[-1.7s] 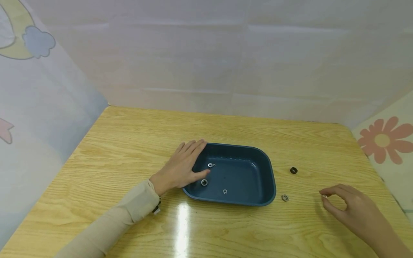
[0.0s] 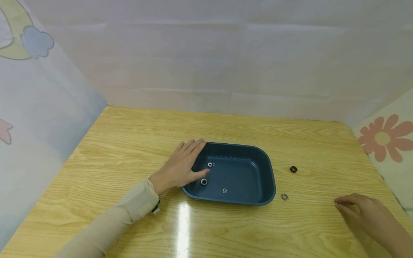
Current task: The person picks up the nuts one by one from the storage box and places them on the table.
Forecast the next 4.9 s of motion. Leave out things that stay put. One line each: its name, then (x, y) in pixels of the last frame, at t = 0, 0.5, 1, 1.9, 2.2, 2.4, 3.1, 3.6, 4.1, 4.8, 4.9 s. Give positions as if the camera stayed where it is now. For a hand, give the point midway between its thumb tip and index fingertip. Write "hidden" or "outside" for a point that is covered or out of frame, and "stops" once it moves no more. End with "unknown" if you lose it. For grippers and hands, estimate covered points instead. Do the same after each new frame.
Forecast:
right hand: (342, 207) (342, 207) (336, 202) (314, 188) (304, 186) (298, 186) (282, 184) (271, 184) (255, 184) (246, 187) (244, 187)

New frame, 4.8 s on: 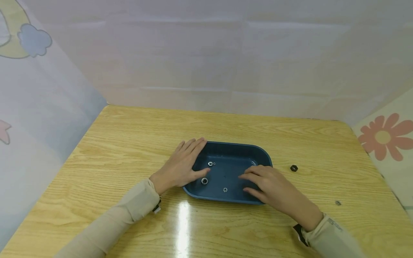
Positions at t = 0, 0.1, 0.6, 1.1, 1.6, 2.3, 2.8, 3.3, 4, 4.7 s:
silver hex nut: (225, 189) (225, 189) (225, 189) (225, 189) (225, 189) (228, 183) (235, 182) (241, 182) (249, 188) (252, 203)
right hand: (247, 186) (245, 186) (238, 187) (232, 188) (229, 192) (232, 186) (239, 184) (245, 184) (253, 191) (256, 207)

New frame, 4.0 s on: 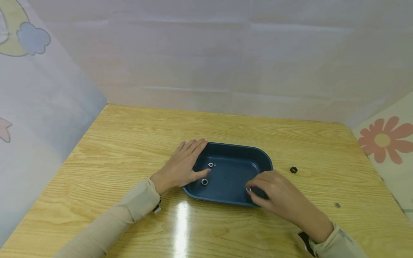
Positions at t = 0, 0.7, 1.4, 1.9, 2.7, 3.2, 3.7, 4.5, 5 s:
silver hex nut: (248, 189) (252, 204) hidden hidden (244, 243) stops
right hand: (253, 192) (256, 208) (255, 228) (249, 241) (246, 247) (245, 244) (243, 210) (247, 172) (246, 164)

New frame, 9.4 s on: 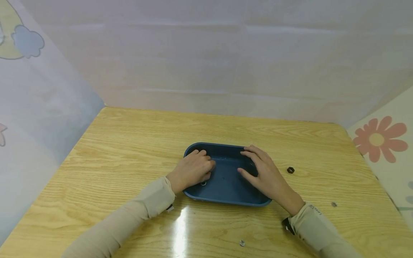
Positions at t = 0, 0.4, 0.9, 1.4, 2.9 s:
left hand: (214, 172) (216, 172) (218, 172) (217, 169) (180, 147)

